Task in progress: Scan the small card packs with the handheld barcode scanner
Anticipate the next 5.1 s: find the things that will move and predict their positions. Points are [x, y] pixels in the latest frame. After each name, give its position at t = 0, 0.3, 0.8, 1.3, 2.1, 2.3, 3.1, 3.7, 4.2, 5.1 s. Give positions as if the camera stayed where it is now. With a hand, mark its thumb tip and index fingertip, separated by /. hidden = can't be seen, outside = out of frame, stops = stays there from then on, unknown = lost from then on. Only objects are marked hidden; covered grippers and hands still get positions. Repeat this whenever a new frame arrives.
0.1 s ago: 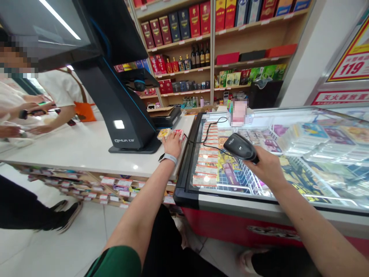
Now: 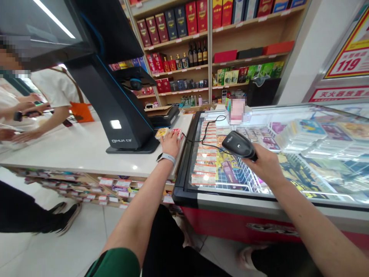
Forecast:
red card pack: [176, 133] [175, 134] [177, 133] [176, 130] [201, 136] [204, 136] [204, 134] [205, 132] stops
left hand: [178, 140]/[178, 133] [177, 139]/[178, 132] [174, 135]/[174, 129] [175, 134]/[173, 131] [202, 137]/[202, 134] [206, 141]/[204, 137] [206, 141]/[202, 132] stops

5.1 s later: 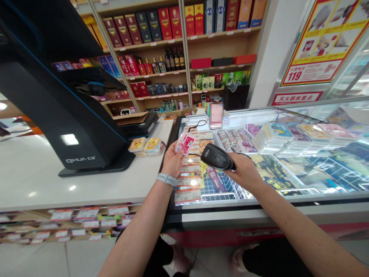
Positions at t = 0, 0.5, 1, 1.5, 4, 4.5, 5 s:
black handheld barcode scanner: [217, 158] [217, 158] [217, 158] [216, 157] [226, 153] [224, 154] [221, 155]
red card pack: [185, 142] [185, 143] [186, 143] [185, 143] [249, 144] stops
left hand: [185, 149]/[180, 141] [185, 150]/[180, 141] [186, 149]/[180, 141] [186, 149]/[181, 141] [230, 154]/[233, 153] [205, 158]/[211, 151] [180, 159]/[182, 150]
right hand: [222, 167]/[222, 158] [223, 166]/[222, 158] [222, 167]/[223, 160] [223, 167]/[221, 158] [230, 162]/[233, 156] [228, 165]/[229, 156] [225, 166]/[227, 158]

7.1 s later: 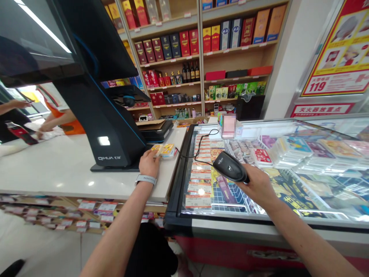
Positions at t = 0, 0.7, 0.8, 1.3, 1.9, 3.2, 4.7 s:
black handheld barcode scanner: [231, 167] [231, 167] [231, 167] [231, 168] [230, 167] [230, 167] [225, 161]
yellow card pack: [155, 149] [149, 148] [147, 147] [144, 149] [152, 148] [199, 153] [193, 148]
left hand: [157, 157]/[156, 151] [146, 154]/[142, 151] [145, 153]/[141, 151] [140, 153]/[141, 152] [154, 153]/[153, 149] [200, 161]/[192, 150] [192, 158]/[187, 144]
right hand: [234, 178]/[235, 168] [235, 178]/[236, 168] [236, 177]/[236, 168] [235, 178]/[235, 168] [236, 177]/[235, 168] [235, 178]/[235, 168] [233, 169]/[228, 160]

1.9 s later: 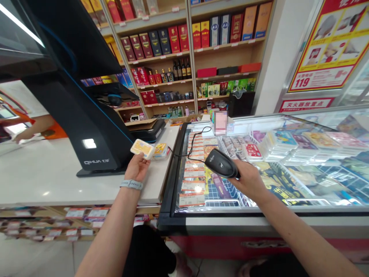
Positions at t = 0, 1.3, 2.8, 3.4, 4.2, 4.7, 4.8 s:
black handheld barcode scanner: [221, 164] [221, 164] [216, 158] [214, 161] stops
yellow card pack: [142, 148] [191, 151] [185, 147] stops
left hand: [144, 154]/[143, 149] [192, 159]/[184, 149] [184, 157]/[178, 143] [187, 157]/[180, 143] stops
right hand: [227, 174]/[226, 164] [226, 174]/[226, 165] [225, 166]/[220, 157] [221, 169]/[219, 164] [224, 170]/[222, 165] stops

